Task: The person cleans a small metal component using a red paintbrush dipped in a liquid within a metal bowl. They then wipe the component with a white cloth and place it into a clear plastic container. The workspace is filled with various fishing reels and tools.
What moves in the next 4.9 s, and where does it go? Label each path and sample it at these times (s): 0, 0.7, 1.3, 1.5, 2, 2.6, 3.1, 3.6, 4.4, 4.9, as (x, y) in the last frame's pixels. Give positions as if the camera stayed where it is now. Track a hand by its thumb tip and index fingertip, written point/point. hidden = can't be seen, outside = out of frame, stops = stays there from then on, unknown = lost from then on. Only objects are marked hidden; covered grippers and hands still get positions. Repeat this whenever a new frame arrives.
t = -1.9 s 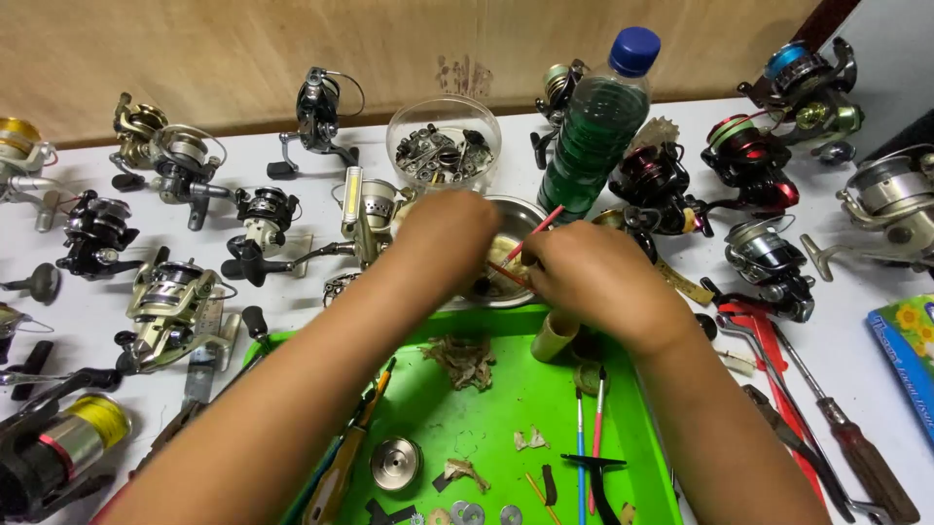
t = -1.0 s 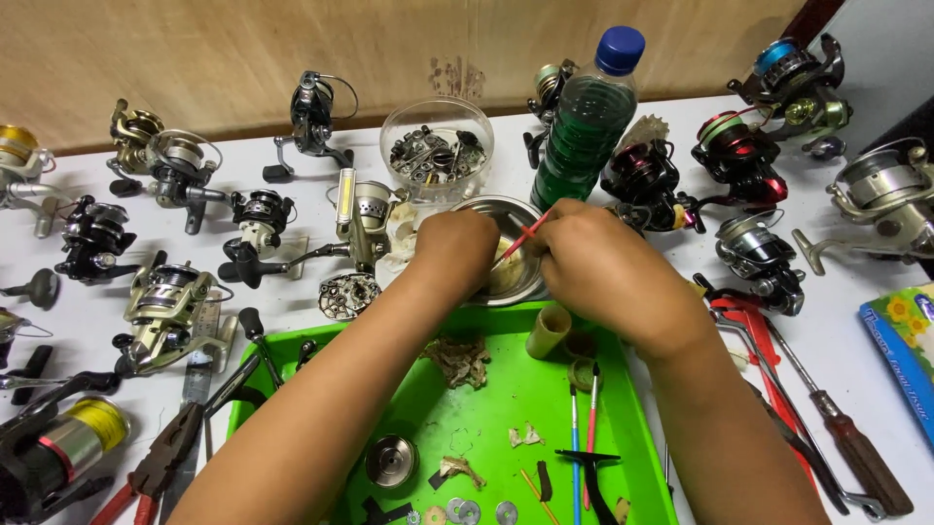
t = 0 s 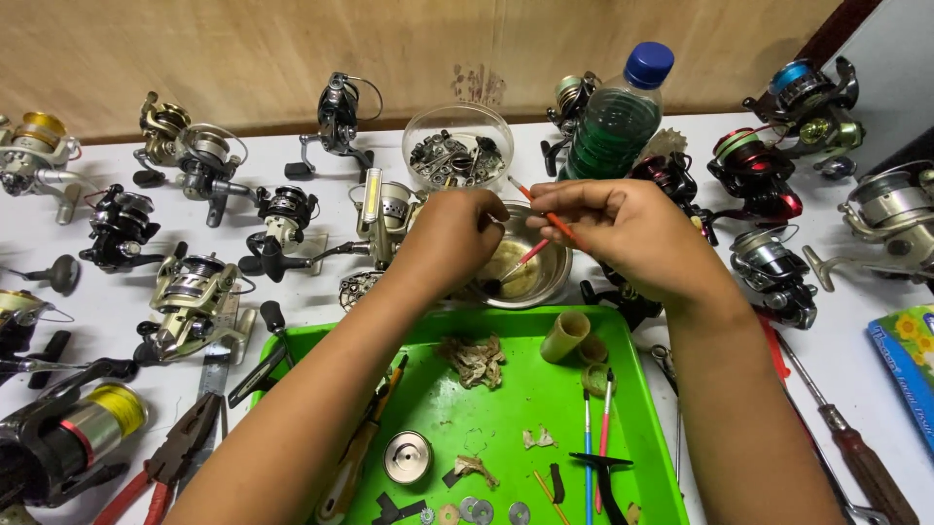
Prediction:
red-orange paintbrush: (562, 227) (564, 224) (565, 221) (570, 220) (598, 228) (586, 256) stops
small metal component: hidden (511, 238) (495, 245) (489, 246) (494, 230) stops
left hand: (493, 226)/(504, 221) (501, 245)/(511, 229) (490, 252)/(502, 246) (482, 248)/(494, 241) (490, 245)/(500, 222) stops
right hand: (554, 238)/(531, 206) (529, 243)/(521, 233) (546, 232)/(544, 227) (553, 226)/(549, 221) (554, 229)/(565, 219) (532, 249)/(520, 242) (533, 241)/(523, 233) (533, 241)/(524, 237) (531, 236)/(527, 230) (528, 241)/(524, 238)

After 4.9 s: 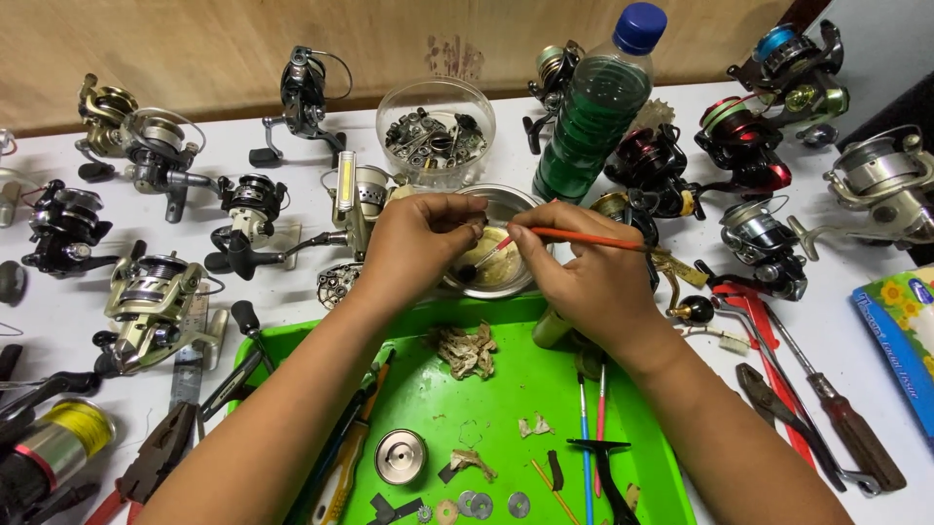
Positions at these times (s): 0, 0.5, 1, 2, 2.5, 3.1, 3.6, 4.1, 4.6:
red-orange paintbrush: (584, 238) (585, 238) (583, 242) (587, 236) (575, 222) (540, 229) (530, 240) (577, 206) (589, 216)
right hand: (518, 225)/(513, 223) (521, 223)/(518, 224) (513, 225)/(511, 223) (518, 224)/(518, 224) (524, 219)/(528, 217) (505, 237)/(507, 229) (509, 251)/(503, 241) (539, 215)/(533, 206) (537, 215)/(531, 211)

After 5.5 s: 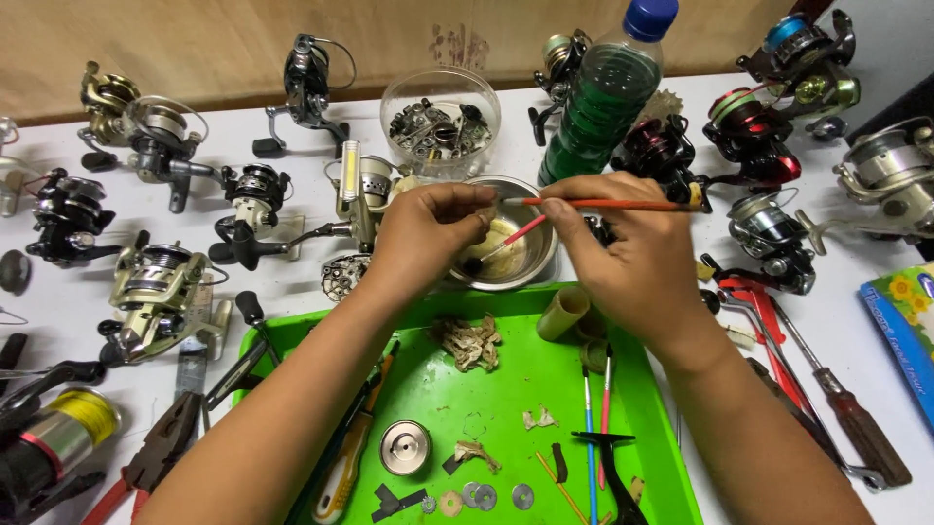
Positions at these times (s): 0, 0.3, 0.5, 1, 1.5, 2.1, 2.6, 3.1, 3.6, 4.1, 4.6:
red-orange paintbrush: (601, 204) (610, 218) (606, 241) (619, 228) (609, 224) (606, 229) (604, 229) (602, 233) (602, 234) (608, 228) (602, 236)
left hand: (486, 222)/(497, 196) (487, 223)/(494, 197) (487, 226)/(492, 201) (490, 234)/(496, 212) stops
right hand: (550, 199)/(546, 194) (561, 218)/(556, 208) (561, 238)/(556, 230) (581, 229)/(575, 215) (575, 227)/(570, 213) (572, 226)/(569, 219) (568, 228)/(565, 218) (568, 228)/(564, 222) (564, 230)/(563, 222) (573, 223)/(572, 213) (568, 231)/(564, 225)

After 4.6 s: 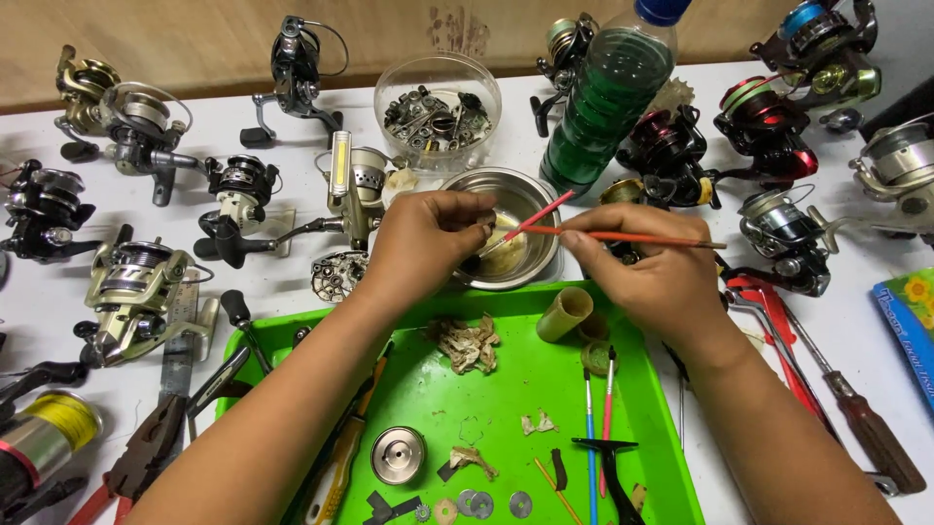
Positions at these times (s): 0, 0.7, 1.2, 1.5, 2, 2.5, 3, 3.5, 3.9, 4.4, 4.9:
red-orange paintbrush: (606, 236) (605, 238) (580, 244) (579, 241) (580, 243) (567, 224) (552, 214) (590, 202) (592, 201) (592, 213) (593, 211)
right hand: (570, 231)/(566, 224) (568, 237)/(567, 226) (544, 240)/(538, 232) (541, 241)/(536, 230) (543, 243)/(537, 234) (547, 234)/(537, 224) (536, 223)/(526, 218) (552, 207)/(546, 203) (552, 204)/(553, 200) (553, 211)/(548, 210) (557, 202)/(551, 204)

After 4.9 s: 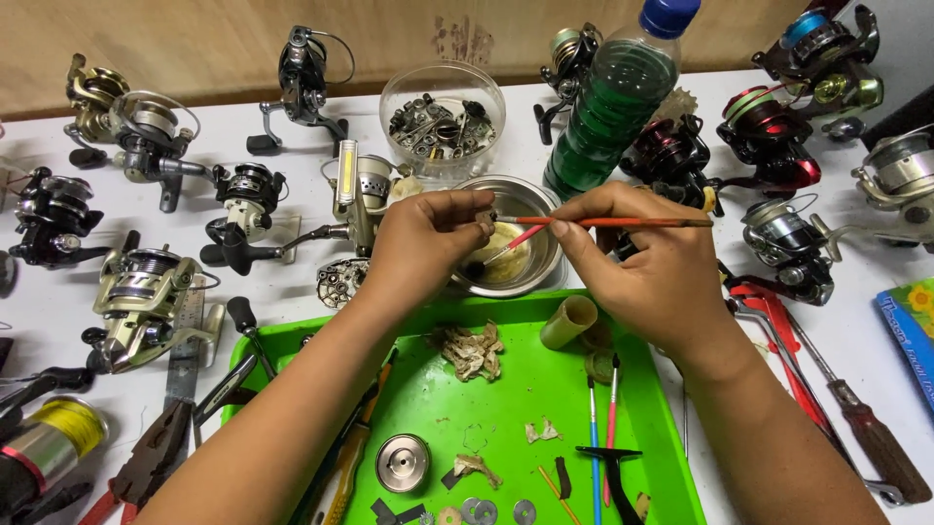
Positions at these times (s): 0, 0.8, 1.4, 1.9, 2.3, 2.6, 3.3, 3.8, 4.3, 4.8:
red-orange paintbrush: (598, 222) (599, 219) (615, 209) (622, 213) (618, 216) (614, 219) (609, 218) (601, 229) (593, 235) (585, 234)
left hand: (491, 234)/(499, 201) (489, 232)/(498, 196) (492, 218)/(496, 195) (489, 212)/(497, 203) (493, 222)/(497, 205) (500, 228)/(503, 197) (500, 226)/(499, 199) (501, 227)/(500, 200) (497, 224)/(500, 197) (489, 223)/(484, 204)
right hand: (563, 212)/(556, 214) (557, 213)/(555, 213) (573, 204)/(573, 206) (574, 206)/(576, 208) (570, 213)/(572, 212) (565, 212)/(564, 209) (562, 215)/(562, 209) (554, 223)/(557, 220) (545, 232)/(549, 226) (542, 229)/(547, 219)

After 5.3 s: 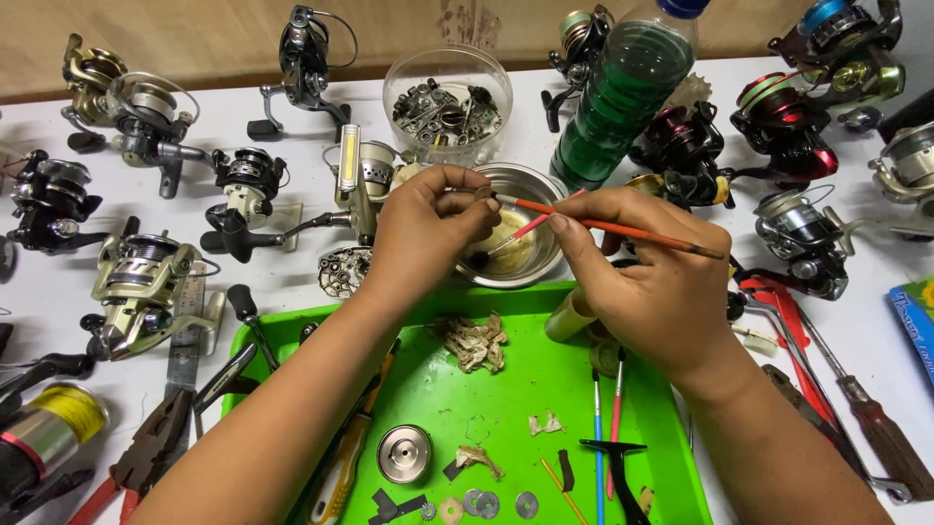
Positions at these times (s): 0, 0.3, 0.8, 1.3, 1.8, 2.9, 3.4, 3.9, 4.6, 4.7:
red-orange paintbrush: (600, 225) (596, 225) (585, 232) (590, 225) (569, 231) (579, 232) (587, 226) (583, 228) (588, 227) (597, 217)
right hand: (559, 214)/(562, 211) (551, 220)/(552, 212) (544, 223)/(548, 217) (547, 213)/(555, 205) (540, 240)/(537, 231) (538, 224)/(544, 215) (546, 213)/(550, 210) (544, 217)/(549, 210) (548, 216)/(556, 211) (557, 203)/(560, 203)

